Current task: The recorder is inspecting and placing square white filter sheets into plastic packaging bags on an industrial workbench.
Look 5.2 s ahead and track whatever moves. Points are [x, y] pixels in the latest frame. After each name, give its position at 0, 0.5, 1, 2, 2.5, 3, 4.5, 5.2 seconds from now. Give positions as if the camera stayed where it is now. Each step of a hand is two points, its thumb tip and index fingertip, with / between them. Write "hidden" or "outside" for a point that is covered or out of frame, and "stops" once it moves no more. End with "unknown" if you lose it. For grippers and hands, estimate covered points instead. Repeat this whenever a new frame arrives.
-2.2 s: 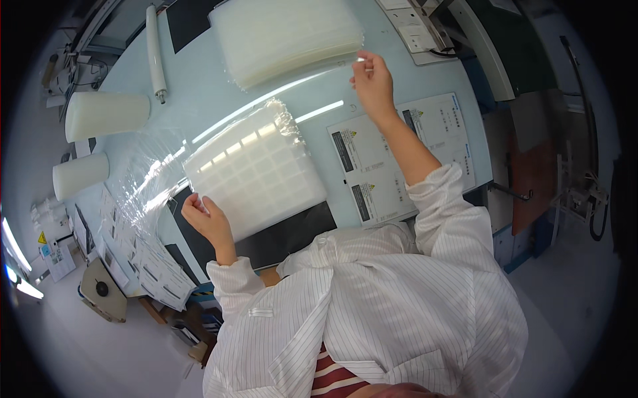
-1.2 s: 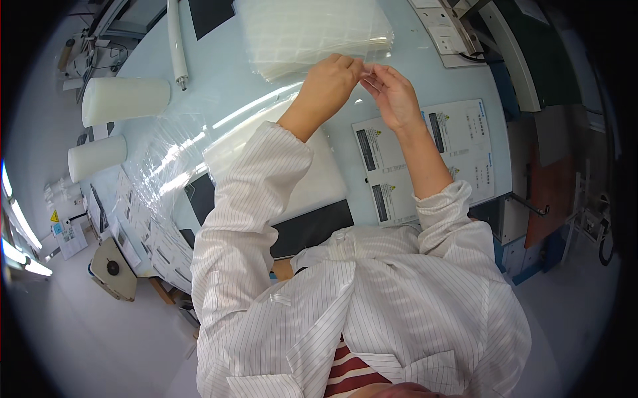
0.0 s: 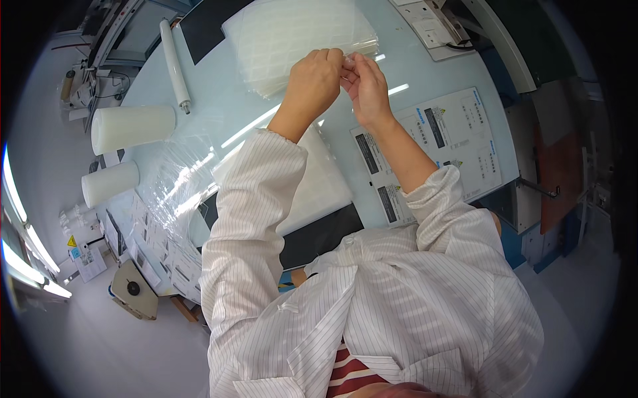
clear grid-patterned plastic sheet: [296, 40] [295, 39] [296, 45] [296, 54] [296, 48] [296, 50] [289, 53] [303, 50]
left hand: [334, 67]/[339, 58] [328, 65]/[332, 61] [333, 84]/[335, 79] [332, 83]/[333, 73] [311, 59]/[311, 55] [324, 72]/[322, 67] [314, 68]/[309, 66] [300, 74]/[300, 71]
right hand: [360, 55]/[347, 56] [357, 44]/[342, 49] [359, 57]/[343, 56] [345, 81]/[340, 77] [346, 76]/[339, 78] [338, 67]/[338, 71] [333, 51]/[341, 46] [369, 37]/[356, 46]

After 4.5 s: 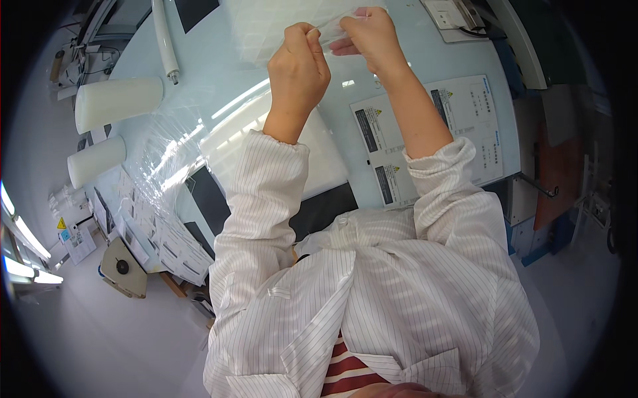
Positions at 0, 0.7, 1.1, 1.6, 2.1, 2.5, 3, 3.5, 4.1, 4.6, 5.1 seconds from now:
clear grid-patterned plastic sheet: [289, 18] [306, 15] [305, 18] [294, 27] [301, 16] [288, 15] [297, 18] [300, 16] [321, 43] [329, 70] [329, 88]
thin transparent protective film: hidden hidden hidden hidden hidden [298, 16] [253, 31] [188, 83] [149, 176] [166, 161] [166, 161]
left hand: [317, 34]/[312, 32] [302, 40]/[301, 36] [264, 50]/[267, 43] [187, 83]/[201, 66] [324, 37]/[327, 45] [308, 17]/[317, 23] [166, 39]/[178, 39] [87, 72]/[93, 71] [61, 223]/[61, 217] [149, 136]/[140, 136] [240, 82]/[249, 91]
right hand: [340, 19]/[348, 15] [380, 8]/[364, 17] [369, 1]/[359, 8] [350, 8]/[347, 13] [327, 32]/[330, 27] [337, 29]/[329, 30] [346, 28]/[338, 32] [363, 23]/[357, 27] [386, 26]/[379, 28] [390, 27]/[377, 24] [403, 54]/[389, 52]

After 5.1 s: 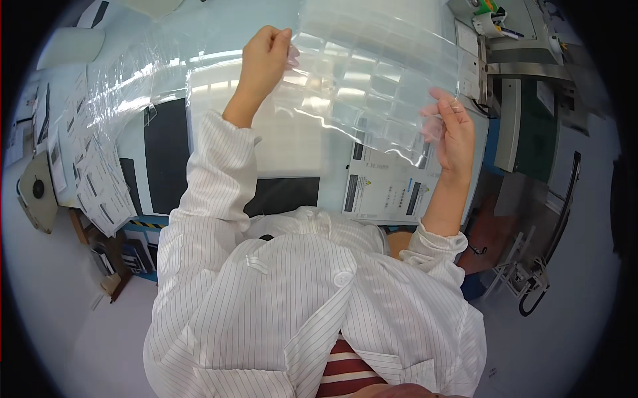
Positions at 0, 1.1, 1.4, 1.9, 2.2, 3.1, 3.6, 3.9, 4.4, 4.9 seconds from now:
clear grid-patterned plastic sheet: [369, 88] [260, 120] [266, 112] [288, 103] [288, 105] [284, 90] [268, 87] [276, 86] [300, 93] [300, 101]
left hand: [291, 32]/[288, 45] [181, 122]/[180, 131] [194, 102]/[192, 100] [321, 50]/[321, 47] [320, 56]/[316, 52] [317, 55]/[314, 48] [310, 60]/[309, 49] [309, 62]/[312, 49] [316, 74]/[318, 57] [322, 70]/[324, 55]
right hand: [444, 100]/[431, 91] [310, 119]/[318, 116] [310, 124]/[318, 108] [314, 127]/[313, 100] [312, 125]/[312, 100] [328, 67]/[329, 66] [325, 64]/[318, 58] [330, 62]/[319, 60] [431, 47]/[440, 47] [420, 48]/[428, 55]

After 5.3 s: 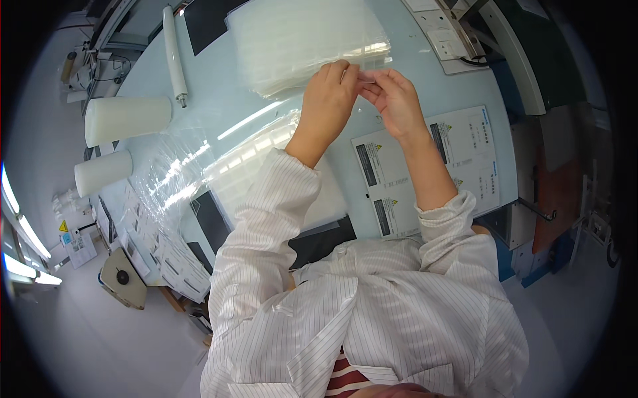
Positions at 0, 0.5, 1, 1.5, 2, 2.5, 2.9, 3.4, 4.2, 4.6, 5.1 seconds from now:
clear grid-patterned plastic sheet: [307, 48] [311, 52] [306, 49] [302, 51] [303, 52] [305, 51] [307, 58] [306, 37] [308, 52] [323, 69] [328, 81]
thin transparent protective film: hidden hidden hidden hidden hidden [308, 52] [315, 56] [313, 24] [209, 62] [193, 137] [199, 158]
left hand: [356, 85]/[358, 68] [349, 81]/[357, 73] [346, 90]/[357, 80] [354, 86]/[352, 76] [346, 91]/[351, 82] [346, 82]/[347, 71] [324, 42]/[323, 42] [297, 39]/[301, 41] [104, 115]/[116, 114] [99, 149]/[108, 144] [109, 181]/[115, 181]
right hand: [380, 71]/[367, 74] [376, 76]/[363, 77] [376, 80]/[362, 70] [367, 80]/[357, 69] [366, 84]/[357, 73] [365, 76]/[356, 74] [364, 72]/[351, 73] [358, 38]/[360, 44] [378, 53]/[375, 64] [396, 44]/[397, 59] [402, 55]/[396, 65]

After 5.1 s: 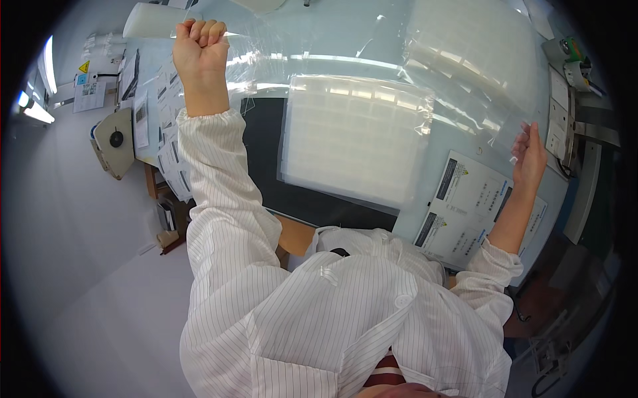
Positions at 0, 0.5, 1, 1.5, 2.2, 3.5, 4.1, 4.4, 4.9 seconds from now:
clear grid-patterned plastic sheet: [469, 90] [462, 91] [467, 91] [467, 94] [459, 111] [356, 135] stops
clear grid-patterned plastic sheet: hidden hidden hidden hidden hidden [483, 45] [485, 44] [477, 47] [461, 42]
thin transparent protective film: [299, 60] [292, 63] [264, 63] [264, 66] [235, 62] stops
left hand: [181, 23]/[190, 24] [181, 26]/[183, 30] [178, 34]/[176, 37] [246, 72]/[241, 63] [414, 62]/[413, 67] [274, 161]/[273, 157] [475, 113]/[484, 101] [488, 115]/[500, 108] [484, 118]/[486, 112]
right hand: [534, 125]/[522, 125] [512, 141]/[506, 138] [514, 142]/[508, 138] [518, 143]/[510, 136] [520, 150]/[511, 143] [462, 157]/[475, 146] [521, 113]/[519, 117] [517, 124]/[511, 122] [514, 122]/[500, 110]

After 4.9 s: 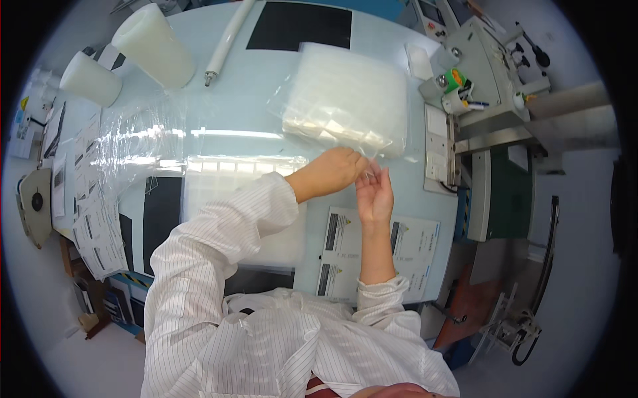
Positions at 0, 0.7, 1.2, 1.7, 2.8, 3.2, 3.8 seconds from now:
clear grid-patterned plastic sheet: [334, 109] [347, 107] [350, 127] [339, 152] [272, 221] stops
clear grid-patterned plastic sheet: hidden hidden hidden hidden [356, 106] [357, 116] [354, 123]
thin transparent protective film: [334, 109] [269, 62] [146, 141] stops
left hand: [356, 172]/[358, 166] [166, 28]/[181, 26] [105, 166]/[107, 159] [273, 127]/[267, 134] [291, 160]/[291, 154] [377, 171]/[386, 158] [375, 168]/[374, 163]
right hand: [387, 167]/[374, 160] [399, 160]/[391, 157] [403, 168]/[400, 160] [395, 186]/[396, 176] [411, 140]/[415, 141] [394, 166]/[393, 168] [385, 168]/[377, 161]

